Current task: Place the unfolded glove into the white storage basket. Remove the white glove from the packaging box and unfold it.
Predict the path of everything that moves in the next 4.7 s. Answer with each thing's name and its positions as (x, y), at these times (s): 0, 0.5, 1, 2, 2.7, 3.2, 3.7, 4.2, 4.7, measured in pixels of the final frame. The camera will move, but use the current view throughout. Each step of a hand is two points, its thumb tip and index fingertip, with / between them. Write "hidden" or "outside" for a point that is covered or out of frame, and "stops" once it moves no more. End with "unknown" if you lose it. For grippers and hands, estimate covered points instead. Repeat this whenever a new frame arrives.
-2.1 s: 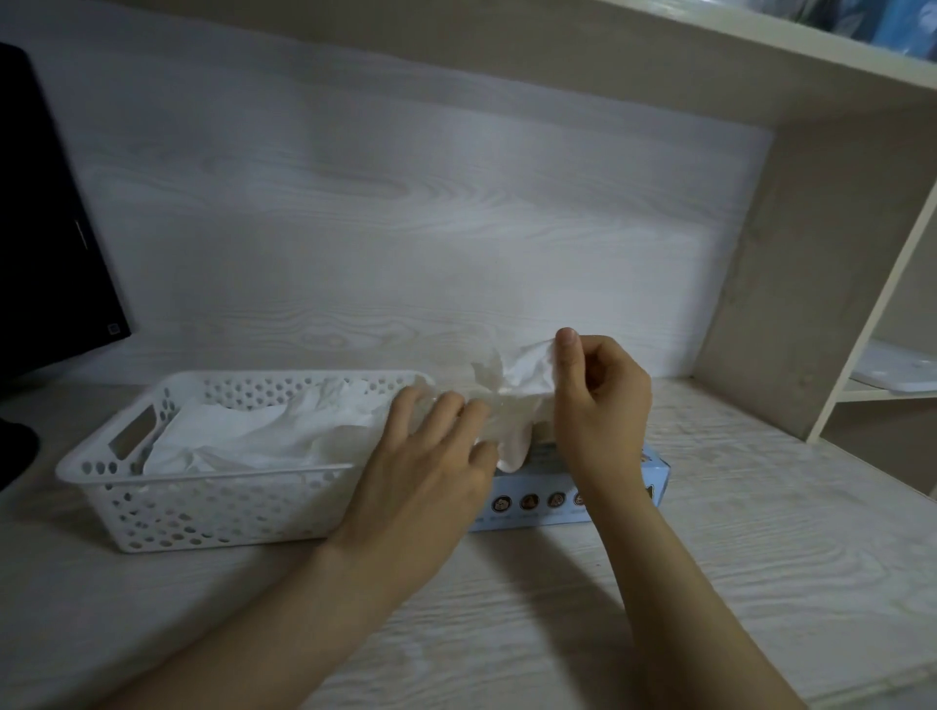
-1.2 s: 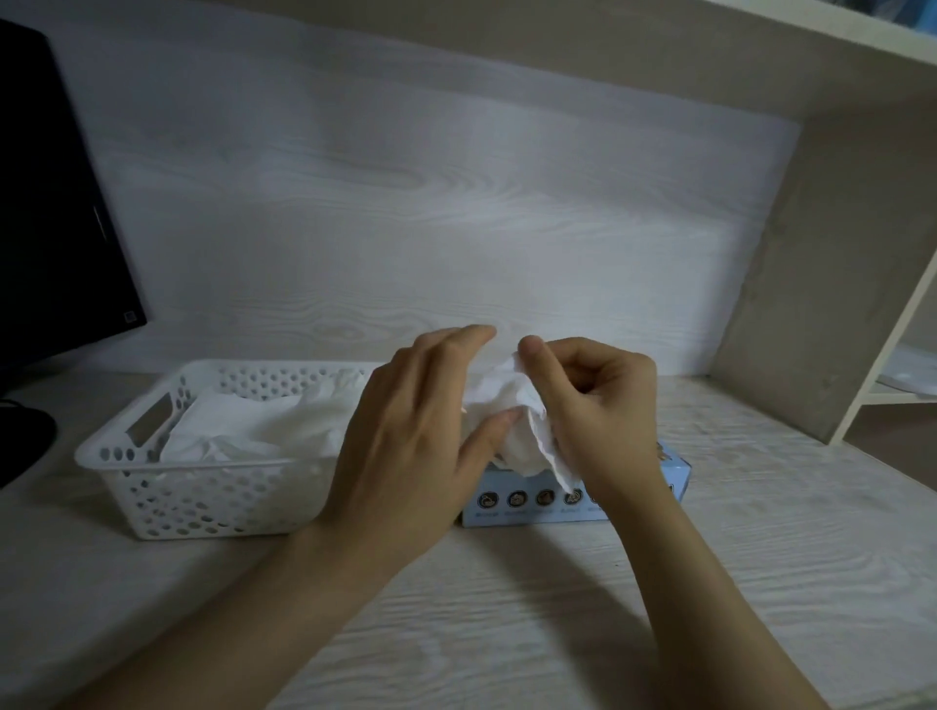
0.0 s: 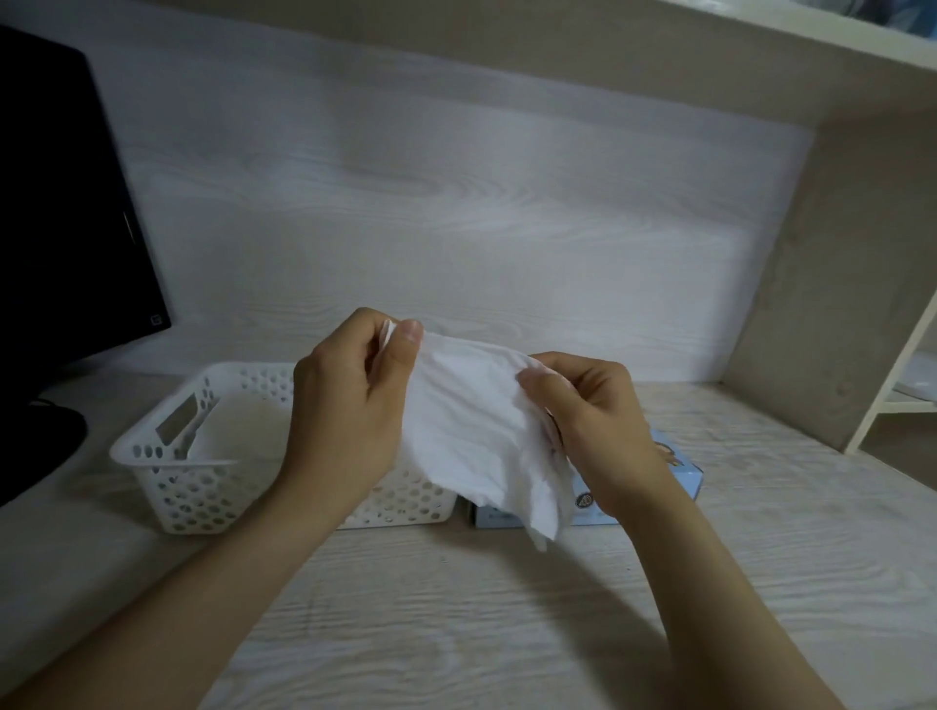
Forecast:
white disposable glove: (476, 425) (386, 405) (299, 398) (277, 420) (290, 430) stops
white disposable glove: hidden hidden hidden hidden hidden (524, 439) (512, 423) (543, 397) (599, 342)
left hand: (410, 322)/(380, 378) (372, 321)/(337, 372) (298, 324)/(276, 355) (331, 410)/(328, 396) (371, 356)/(372, 370) (487, 443)/(475, 446) (503, 468)/(494, 458) (486, 472)/(477, 478) (445, 482)/(508, 454)
right hand: (531, 372)/(510, 391) (476, 363)/(473, 377) (423, 346)/(418, 347) (361, 458)/(351, 379) (370, 399)/(367, 379) (521, 415)/(521, 399) (523, 420)/(520, 437) (586, 353)/(569, 388) (663, 321)/(639, 331)

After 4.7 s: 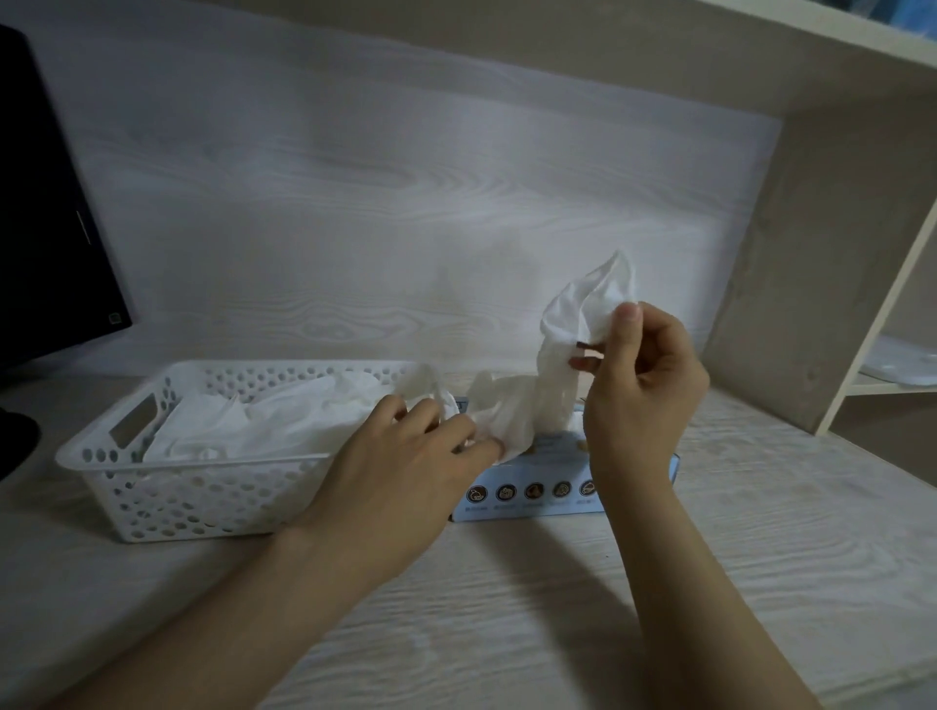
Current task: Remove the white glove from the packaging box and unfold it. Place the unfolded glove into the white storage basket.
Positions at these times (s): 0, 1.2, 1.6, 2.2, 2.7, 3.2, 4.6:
white disposable glove: (574, 329) (436, 440) (445, 441) (411, 422) (361, 395) (309, 403) (276, 413)
left hand: (422, 476)/(485, 445) (389, 377)/(403, 384) (418, 347)/(427, 370) (321, 329)/(339, 344) (290, 304)/(290, 311) (200, 371)/(264, 360) (344, 373)/(368, 343)
right hand: (636, 306)/(613, 317) (477, 393)/(458, 363) (482, 382)/(464, 387) (461, 374)/(451, 387) (428, 322)/(437, 338) (325, 349)/(372, 346) (384, 363)/(377, 358)

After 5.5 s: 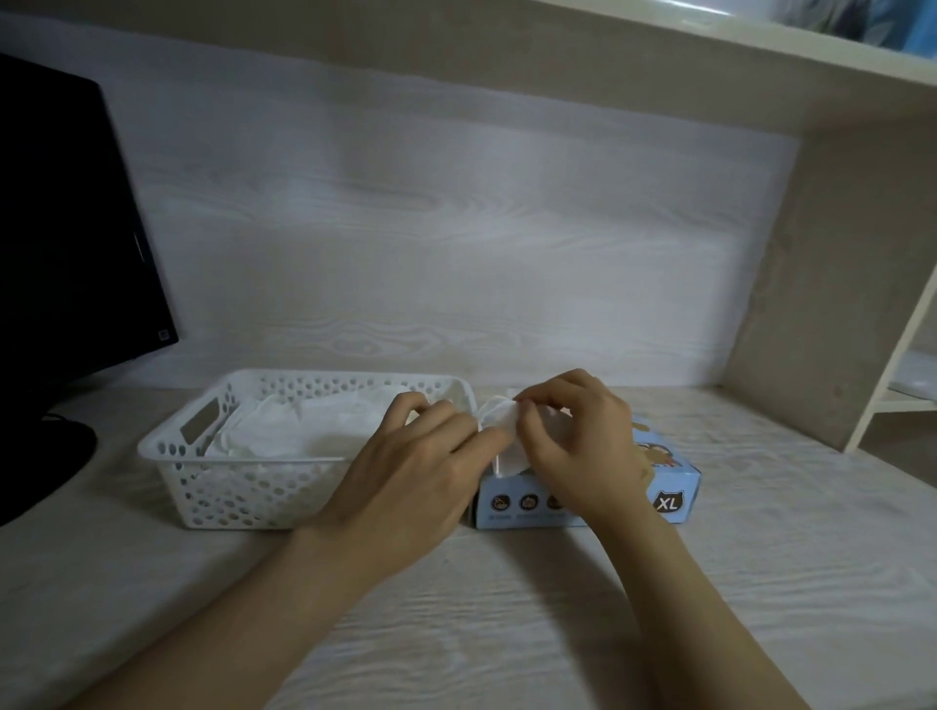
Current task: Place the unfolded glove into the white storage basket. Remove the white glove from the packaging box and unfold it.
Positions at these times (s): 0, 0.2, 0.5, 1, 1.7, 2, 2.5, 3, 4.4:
white disposable glove: (508, 433) (514, 417) (570, 378) (550, 403) (499, 457) (486, 485) (401, 440) (353, 427) (317, 430)
left hand: (469, 460)/(492, 451) (463, 473)/(498, 463) (470, 481)/(511, 461) (530, 473)/(511, 464) (435, 375)/(435, 378) (404, 369)/(425, 355) (329, 345)/(335, 356) (273, 368)/(318, 363) (262, 395)/(264, 410)
right hand: (528, 403)/(514, 402) (547, 381)/(533, 387) (623, 349)/(605, 345) (582, 348)/(570, 345) (515, 420)/(491, 398) (503, 434)/(499, 450) (481, 402)/(471, 386) (447, 362)/(445, 339) (403, 450)/(378, 413)

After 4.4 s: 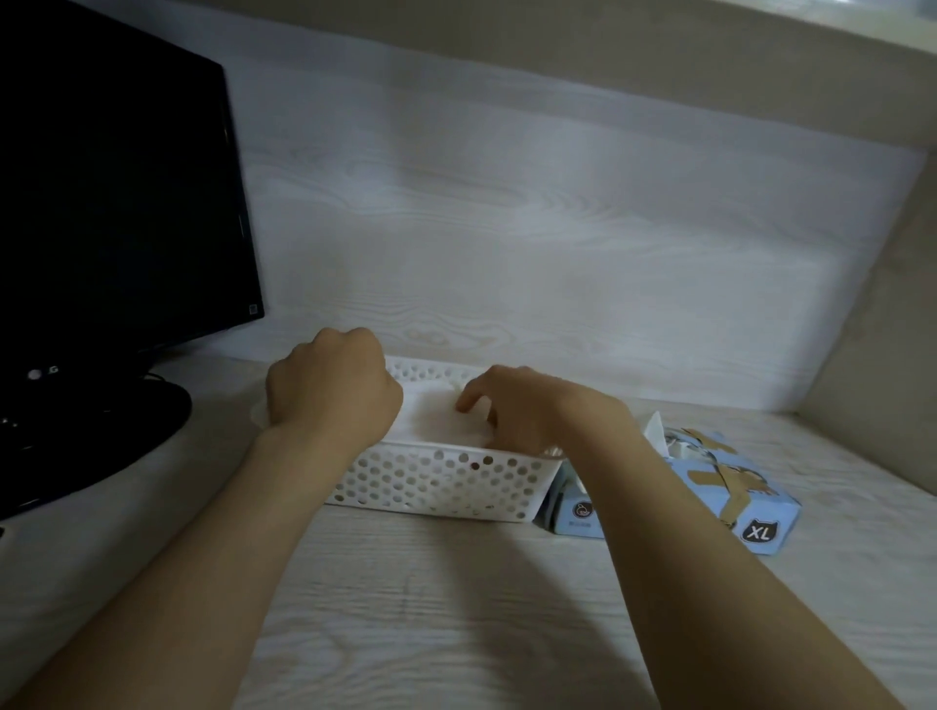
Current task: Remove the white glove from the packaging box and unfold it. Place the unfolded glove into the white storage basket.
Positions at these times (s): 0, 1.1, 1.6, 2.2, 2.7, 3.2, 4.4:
white disposable glove: (435, 416) (385, 413) (385, 413) (385, 413) (385, 413) (385, 413) hidden
white disposable glove: hidden (603, 439) (683, 373) (545, 480) (509, 438) (529, 472) (511, 444)
left hand: (359, 375)/(360, 391) (535, 432)/(543, 441) (535, 418)/(549, 427) (525, 359)/(503, 397) (500, 333)/(469, 369) (561, 374)/(520, 409) (470, 321)/(463, 352)
right hand: (483, 444)/(457, 405) (600, 446)/(594, 448) (722, 345)/(706, 345) (549, 415)/(533, 422) (535, 417)/(549, 405) (534, 420)/(541, 416) (569, 437)/(564, 450)

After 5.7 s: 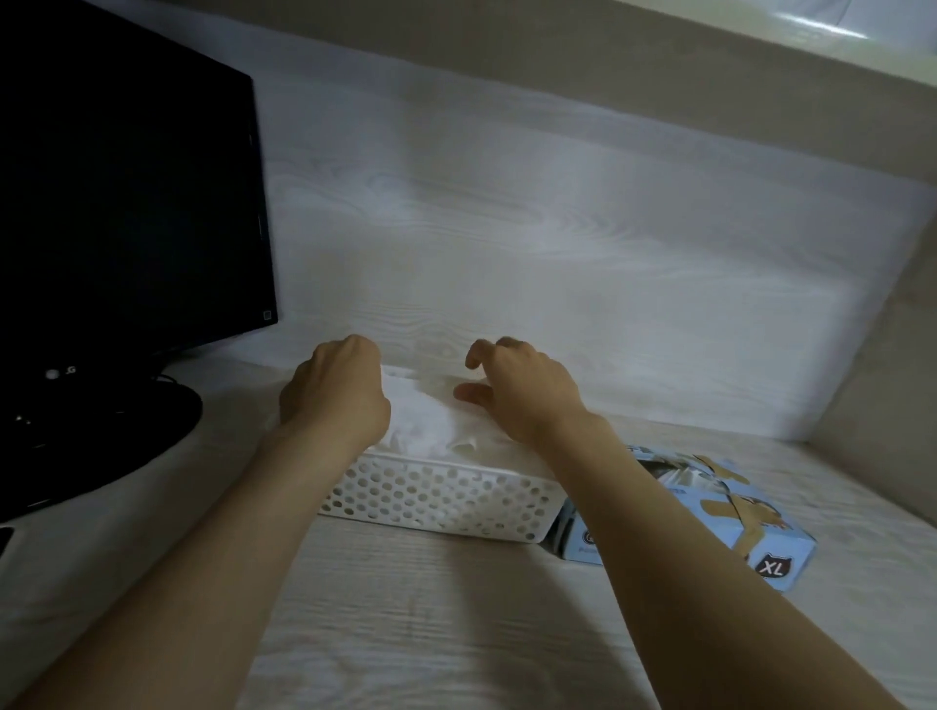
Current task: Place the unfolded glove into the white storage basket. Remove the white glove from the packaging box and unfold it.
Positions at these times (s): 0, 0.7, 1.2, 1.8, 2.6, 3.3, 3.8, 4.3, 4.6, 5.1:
white disposable glove: (432, 422) (448, 423) (464, 425) stops
white disposable glove: hidden hidden hidden hidden (677, 462) (645, 494) (664, 483) (695, 475) (682, 494) (673, 489)
left hand: (347, 395)/(362, 370) (456, 382)/(453, 406) (585, 484)/(587, 475) (630, 531)/(584, 506) (637, 522)/(626, 461) (641, 517)/(596, 465) (627, 519)/(600, 492) (635, 523)/(610, 503) (632, 527)/(599, 511) (681, 476)/(656, 448)
right hand: (456, 385)/(473, 361) (459, 439)/(464, 416) (716, 479)/(692, 469) (679, 486)/(699, 497) (686, 410)/(692, 462) (683, 472)/(685, 484) (683, 414)/(674, 426) (784, 416)/(785, 413) (769, 438)/(745, 411) (691, 445)/(676, 444)

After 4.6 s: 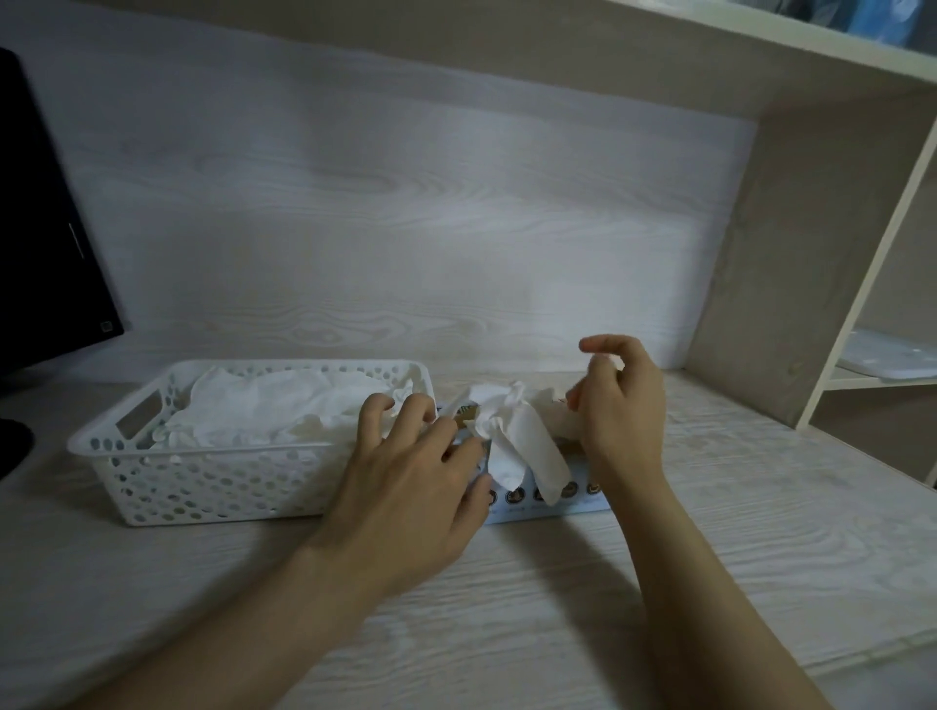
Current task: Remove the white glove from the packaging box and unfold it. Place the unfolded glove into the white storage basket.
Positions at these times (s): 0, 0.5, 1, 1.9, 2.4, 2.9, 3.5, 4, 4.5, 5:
white disposable glove: (527, 432) (527, 429) (549, 395) (522, 398) (513, 376) (500, 387) (507, 380) (538, 390) (577, 364) (577, 323)
left hand: (481, 471)/(459, 462) (532, 416)/(513, 394) (544, 435)/(508, 422) (523, 329)/(538, 335) (480, 295)/(496, 302) (502, 325)/(488, 351) (492, 302)/(492, 317) (546, 384)/(526, 346) (535, 437)/(515, 406) (545, 354)/(541, 308)
right hand: (602, 367)/(581, 346) (542, 385)/(530, 387) (584, 344)/(577, 337) (541, 363)/(560, 330) (527, 402)/(548, 339) (515, 385)/(525, 362) (524, 365)/(548, 337) (586, 341)/(571, 351) (676, 286)/(656, 292) (639, 251)/(623, 254)

